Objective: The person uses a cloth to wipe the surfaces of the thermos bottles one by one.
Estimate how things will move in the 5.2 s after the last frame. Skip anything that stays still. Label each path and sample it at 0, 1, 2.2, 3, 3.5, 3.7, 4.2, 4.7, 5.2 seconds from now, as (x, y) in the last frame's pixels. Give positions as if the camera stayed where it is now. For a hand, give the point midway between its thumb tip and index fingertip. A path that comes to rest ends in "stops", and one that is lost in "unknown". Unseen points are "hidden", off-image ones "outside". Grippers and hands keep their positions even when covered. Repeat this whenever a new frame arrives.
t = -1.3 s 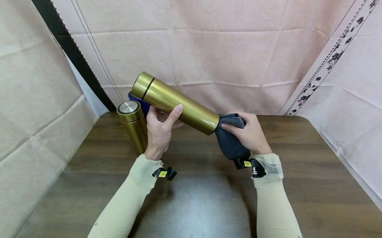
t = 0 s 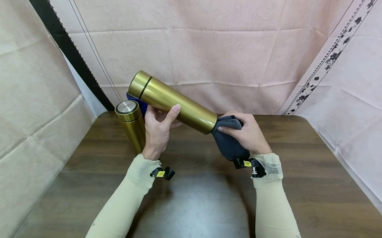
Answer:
gold thermos bottle: (174, 103) (175, 103) (183, 106) (181, 105) (179, 105) (179, 105) (178, 103) (180, 104) (189, 109)
dark gray cloth: (230, 139) (226, 138) (233, 135) (233, 141) (236, 135) (235, 134) (234, 133) (245, 125) (252, 123)
left hand: (171, 102) (173, 102) (182, 107) (180, 105) (178, 105) (178, 105) (176, 103) (180, 103) (188, 110)
right hand: (216, 124) (214, 122) (224, 116) (219, 127) (225, 118) (225, 116) (227, 114) (249, 102) (261, 97)

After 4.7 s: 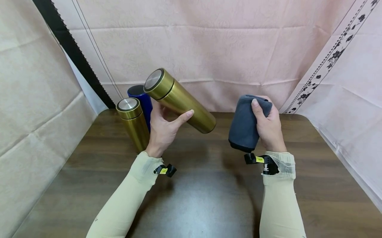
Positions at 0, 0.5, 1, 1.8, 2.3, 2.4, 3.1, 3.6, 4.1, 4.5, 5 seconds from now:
gold thermos bottle: (181, 102) (190, 108) (197, 106) (244, 101) (263, 100) (266, 100) hidden hidden hidden hidden hidden
dark gray cloth: (247, 123) (253, 121) (260, 118) (276, 118) (280, 117) (279, 117) (275, 117) (275, 118) (272, 117) (269, 118) (261, 119)
left hand: (181, 101) (189, 108) (196, 106) (240, 100) (258, 102) (261, 104) (264, 105) (263, 106) (241, 102) (183, 94) (132, 90)
right hand: (251, 100) (262, 96) (270, 93) (297, 91) (302, 91) (301, 91) (295, 91) (295, 91) (291, 93) (287, 92) (276, 93)

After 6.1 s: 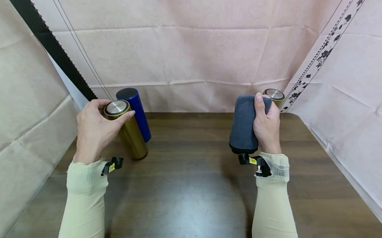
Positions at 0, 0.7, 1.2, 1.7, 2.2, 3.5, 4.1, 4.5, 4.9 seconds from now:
gold thermos bottle: (129, 132) (154, 129) (179, 134) (189, 136) (191, 136) stops
dark gray cloth: (245, 124) (245, 124) (241, 124) (236, 125) (230, 125) (217, 130) (216, 133) (211, 141) (210, 148)
left hand: (121, 107) (150, 107) (177, 112) (189, 117) (192, 117) (195, 116) stops
right hand: (253, 98) (253, 99) (250, 98) (241, 99) (229, 108) (213, 126) (211, 134) (207, 141) (205, 148)

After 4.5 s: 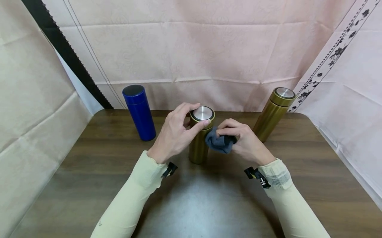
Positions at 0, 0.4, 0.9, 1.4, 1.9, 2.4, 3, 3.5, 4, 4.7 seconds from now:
dark gray cloth: (219, 141) (217, 148) (215, 156) (214, 158) (220, 144) (214, 142) (202, 156) (196, 167) (198, 173) (197, 157)
right hand: (215, 141) (212, 147) (211, 154) (212, 155) (217, 142) (213, 136) (203, 153) (198, 161) (196, 164) (198, 158)

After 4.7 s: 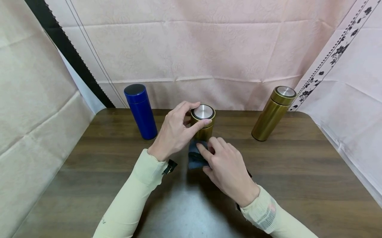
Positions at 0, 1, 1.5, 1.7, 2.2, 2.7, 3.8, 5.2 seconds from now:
dark gray cloth: (198, 155) (210, 152) (203, 158) (197, 160) (185, 160) (196, 151) (221, 133) (218, 159)
right hand: (199, 156) (185, 150) (185, 156) (184, 162) (187, 160) (199, 147) (219, 116) (206, 144)

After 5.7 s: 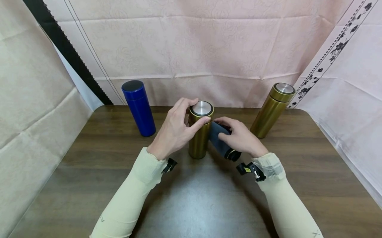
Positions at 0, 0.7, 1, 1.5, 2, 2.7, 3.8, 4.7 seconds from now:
dark gray cloth: (222, 142) (219, 124) (218, 133) (216, 146) (216, 147) (222, 130) (214, 154) (226, 133)
right hand: (214, 127) (215, 106) (209, 115) (205, 130) (206, 132) (218, 112) (207, 137) (226, 122)

